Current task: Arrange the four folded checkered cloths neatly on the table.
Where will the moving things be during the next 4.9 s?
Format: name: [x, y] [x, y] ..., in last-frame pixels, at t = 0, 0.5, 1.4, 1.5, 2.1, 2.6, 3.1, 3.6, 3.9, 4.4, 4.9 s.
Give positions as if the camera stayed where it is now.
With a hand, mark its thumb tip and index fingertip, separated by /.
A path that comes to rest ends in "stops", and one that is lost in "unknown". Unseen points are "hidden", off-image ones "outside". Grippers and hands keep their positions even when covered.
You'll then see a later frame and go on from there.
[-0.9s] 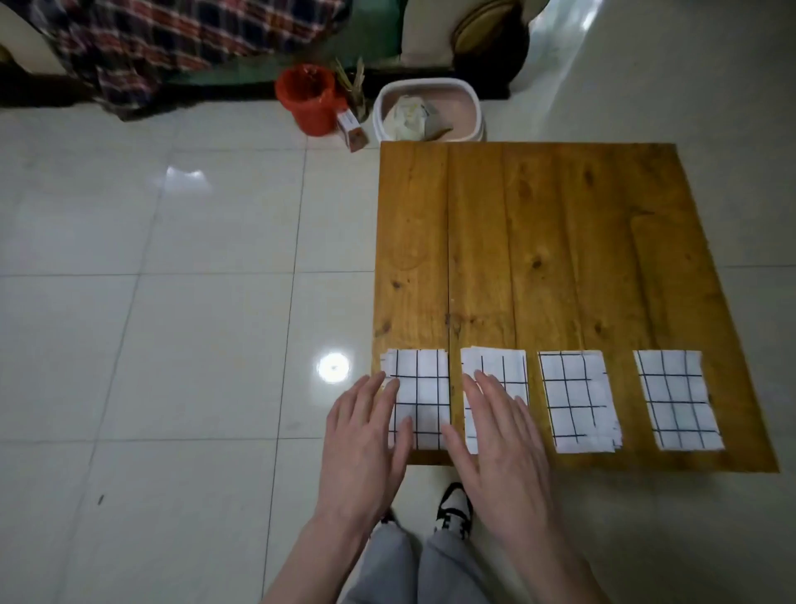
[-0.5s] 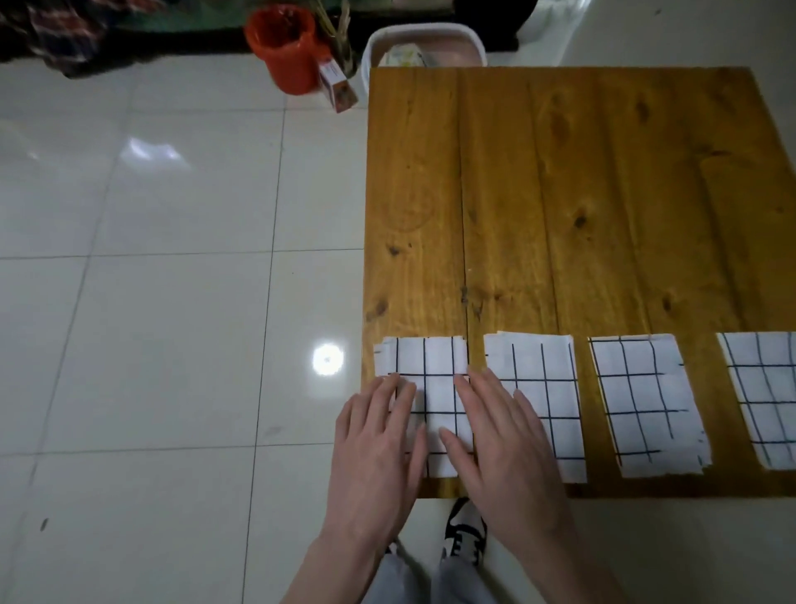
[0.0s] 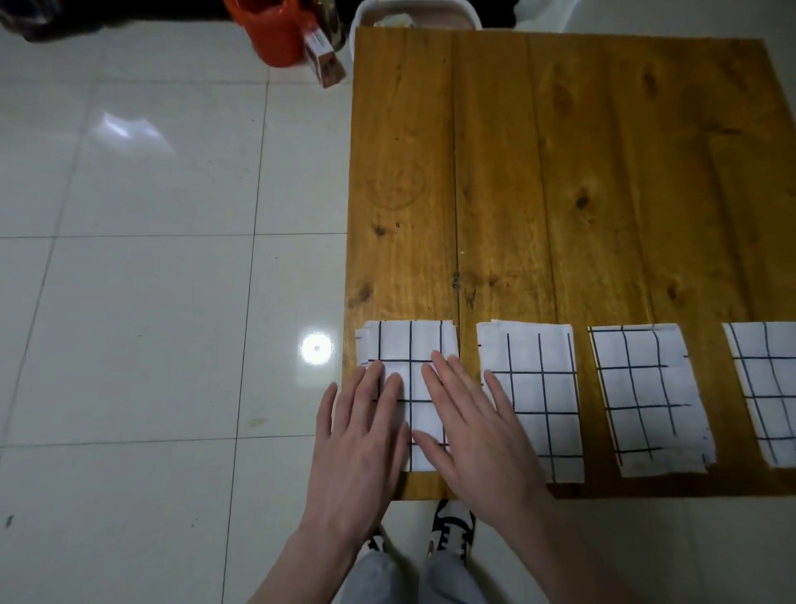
left hand: [397, 423]/[388, 380] [397, 420]/[387, 377] [513, 426]/[500, 379] [520, 425]/[508, 377] [524, 414]/[504, 371] [528, 417]/[508, 367] [650, 429]/[627, 378] [657, 423]/[625, 373] [658, 424]/[627, 373] [697, 422]/[671, 370] [786, 425]/[759, 371]
right hand: [418, 424]/[432, 365] [418, 418]/[433, 361] [544, 418]/[542, 372] [548, 419]/[545, 368] [547, 420]/[534, 370] [556, 413]/[547, 363] [665, 420]/[651, 373] [665, 418]/[650, 367] [667, 422]/[653, 370] [717, 411]/[699, 361] outside/[783, 361]

